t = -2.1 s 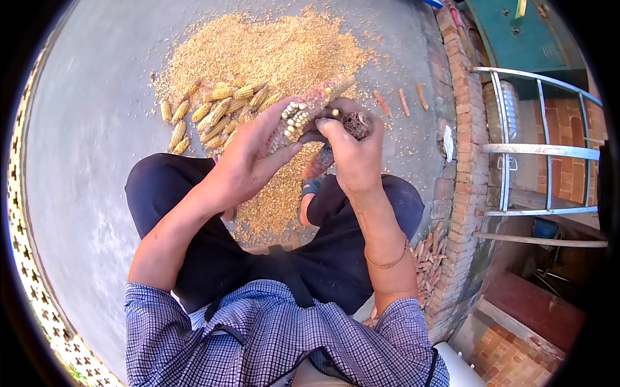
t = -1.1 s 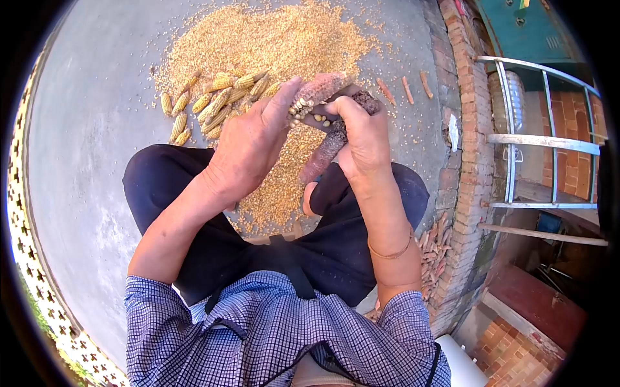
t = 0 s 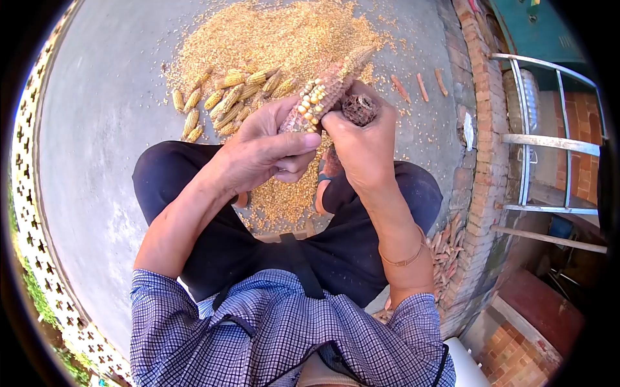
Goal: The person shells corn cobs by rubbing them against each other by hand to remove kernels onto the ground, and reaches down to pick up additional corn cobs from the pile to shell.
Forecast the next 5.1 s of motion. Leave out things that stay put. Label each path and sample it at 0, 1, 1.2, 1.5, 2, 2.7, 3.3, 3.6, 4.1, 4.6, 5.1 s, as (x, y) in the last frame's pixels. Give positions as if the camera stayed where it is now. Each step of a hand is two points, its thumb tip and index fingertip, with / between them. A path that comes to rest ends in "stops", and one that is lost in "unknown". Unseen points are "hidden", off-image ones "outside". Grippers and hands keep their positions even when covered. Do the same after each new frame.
mostly shelled pinkish corn cob: (325, 92) (301, 81) (311, 81) (310, 76) (318, 79) (318, 88) (324, 86) (321, 91) (313, 93) (319, 94) (317, 98)
dark brown bare corn cob: (349, 126) (331, 132) (330, 134) (335, 136) (339, 129) (353, 123) (357, 126) (356, 126) (353, 127) (356, 126) (356, 122)
left hand: (319, 134)/(323, 116) (272, 80)/(304, 104) (278, 82)/(307, 102) (278, 77)/(311, 95) (282, 81)/(311, 91) (286, 86)/(311, 102) (300, 95)/(325, 94) (294, 91)/(315, 92) (283, 91)/(312, 95) (299, 92)/(320, 105) (297, 93)/(318, 128)
right hand: (321, 108)/(319, 91) (300, 104)/(304, 80) (298, 117)/(299, 94) (307, 107)/(304, 84) (306, 106)/(303, 86) (334, 85)/(334, 66) (338, 86)/(338, 73) (327, 90)/(335, 75) (323, 91)/(329, 74) (327, 87)/(334, 74) (322, 83)/(332, 74)

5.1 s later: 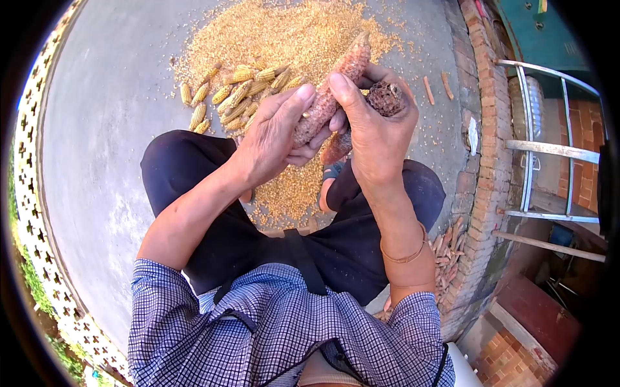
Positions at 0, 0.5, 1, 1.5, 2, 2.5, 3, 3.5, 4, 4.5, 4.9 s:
mostly shelled pinkish corn cob: (331, 91) (335, 87) (329, 82) (326, 83) (315, 79) (313, 80) (329, 85) (310, 79) (317, 81) (313, 84) (330, 94)
dark brown bare corn cob: (368, 116) (372, 121) (362, 122) (358, 121) (347, 120) (344, 122) (358, 117) (349, 120) (356, 121) (349, 116) (365, 116)
left hand: (312, 86)/(330, 121) (302, 78)/(335, 105) (314, 107)/(331, 91) (315, 125)/(307, 79) (304, 111)/(303, 69) (296, 112)/(296, 66) (301, 115)/(305, 76) (307, 108)/(302, 76) (297, 108)/(300, 67) (296, 113)/(294, 71) (309, 107)/(322, 102)
right hand: (337, 77)/(346, 69) (343, 82)/(355, 67) (335, 86)/(346, 64) (341, 85)/(342, 66) (321, 86)/(328, 62) (319, 92)/(321, 69) (328, 91)/(329, 69) (323, 83)/(324, 69) (333, 85)/(330, 65) (328, 82)/(328, 60) (347, 76)/(344, 67)

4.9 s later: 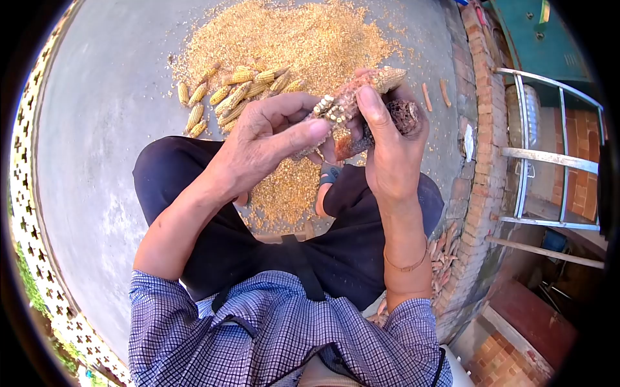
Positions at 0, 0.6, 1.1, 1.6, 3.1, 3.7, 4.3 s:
mostly shelled pinkish corn cob: (343, 106) (326, 125) (330, 127) (332, 125) (369, 126) (378, 125) (367, 126)
dark brown bare corn cob: (378, 131) (370, 132) (375, 133) (379, 130) (397, 125) stops
left hand: (322, 119)/(332, 113) (311, 104)/(329, 128) (306, 107)/(333, 119) (308, 124)/(333, 115) (289, 109)/(329, 101) (296, 116)/(335, 96) (303, 111)/(334, 100)
right hand: (362, 90)/(358, 79) (340, 98)/(339, 98) (354, 99)/(346, 74) (361, 97)/(353, 67) (404, 80)/(380, 62) (415, 84)/(392, 61) (401, 91)/(385, 67)

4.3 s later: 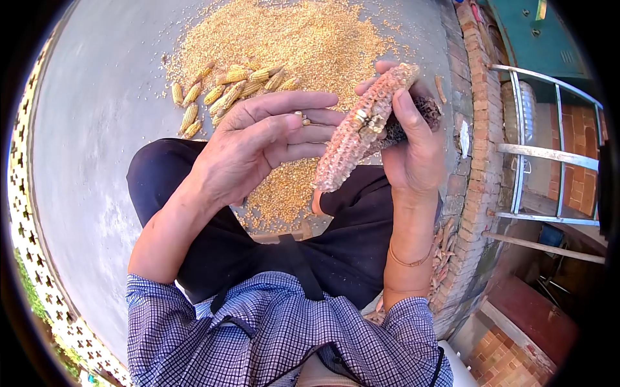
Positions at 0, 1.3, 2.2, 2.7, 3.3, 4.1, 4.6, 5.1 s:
mostly shelled pinkish corn cob: (364, 126) (343, 131) (356, 130) (357, 130) (378, 121) (405, 278) hidden hidden
dark brown bare corn cob: (399, 126) (390, 125) (402, 136) (399, 134) (416, 159) (386, 296) (398, 279) (492, 183)
left hand: (299, 111)/(330, 99) (331, 108)/(357, 124) (345, 97)/(365, 122) (352, 112)/(368, 125) (349, 100)/(371, 115) (397, 102)/(401, 99) (512, 183)/(505, 142) (173, 153)/(174, 146)
right hand: (399, 90)/(382, 65) (355, 98)/(363, 99) (366, 102)/(381, 104) (375, 94)/(380, 95) (437, 109)/(419, 79) (413, 290)/(411, 291) (410, 260)/(413, 260) (487, 152)/(511, 140)

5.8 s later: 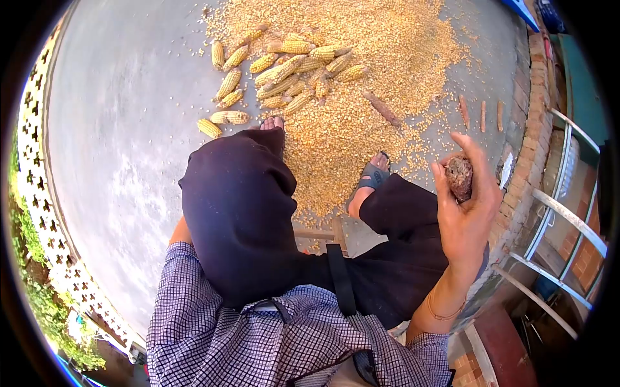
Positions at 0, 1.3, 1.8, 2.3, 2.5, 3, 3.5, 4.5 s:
dark brown bare corn cob: (458, 178) (430, 155) (438, 158) (493, 195) (490, 247) (508, 261) (511, 270) (506, 265)
full yellow ear of corn: (209, 128) (210, 126) (173, 69) (539, 232) (554, 236) (510, 212) (500, 247) (490, 216)
left hand: (244, 168)/(242, 162) (212, 121)/(214, 125) (158, 77)/(182, 57) (504, 356)/(530, 109) (533, 310)/(560, 162) (510, 267)/(509, 132) (499, 337)/(532, 147) (506, 303)/(503, 125)
right hand: (440, 168)/(457, 134) (414, 144)/(420, 110) (419, 153)/(439, 117) (475, 173)/(480, 151) (517, 218)/(499, 179) (510, 254)/(527, 195) (503, 269)/(523, 215) (469, 255)/(514, 223)

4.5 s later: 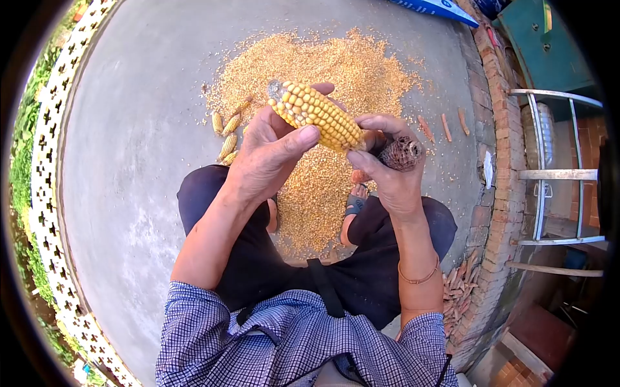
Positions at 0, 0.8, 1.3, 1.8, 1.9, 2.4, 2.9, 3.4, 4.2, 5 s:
dark brown bare corn cob: (389, 159) (385, 161) (376, 160) (368, 162) (367, 163) (394, 153) (402, 156) (400, 156) (384, 160) (393, 162)
full yellow ear of corn: (317, 117) (320, 111) (322, 124) (339, 149) (340, 150) (352, 134) (336, 141) (339, 149) (338, 158) (341, 133)
left hand: (317, 128)/(324, 88) (297, 99)/(324, 88) (312, 104)/(328, 111) (332, 124)/(338, 124) (336, 127)/(335, 123) (355, 153)/(357, 129) (319, 115)/(360, 133) (321, 119)/(358, 135) (320, 116)/(361, 150) (334, 142)/(335, 123)
right hand: (348, 158)/(362, 125) (382, 121)/(375, 116) (365, 129)/(360, 118) (361, 126)/(349, 114) (360, 128)/(348, 114) (364, 137)/(371, 110) (408, 118)/(396, 108) (395, 123)/(383, 108) (366, 132)/(359, 118) (390, 134)/(381, 112)

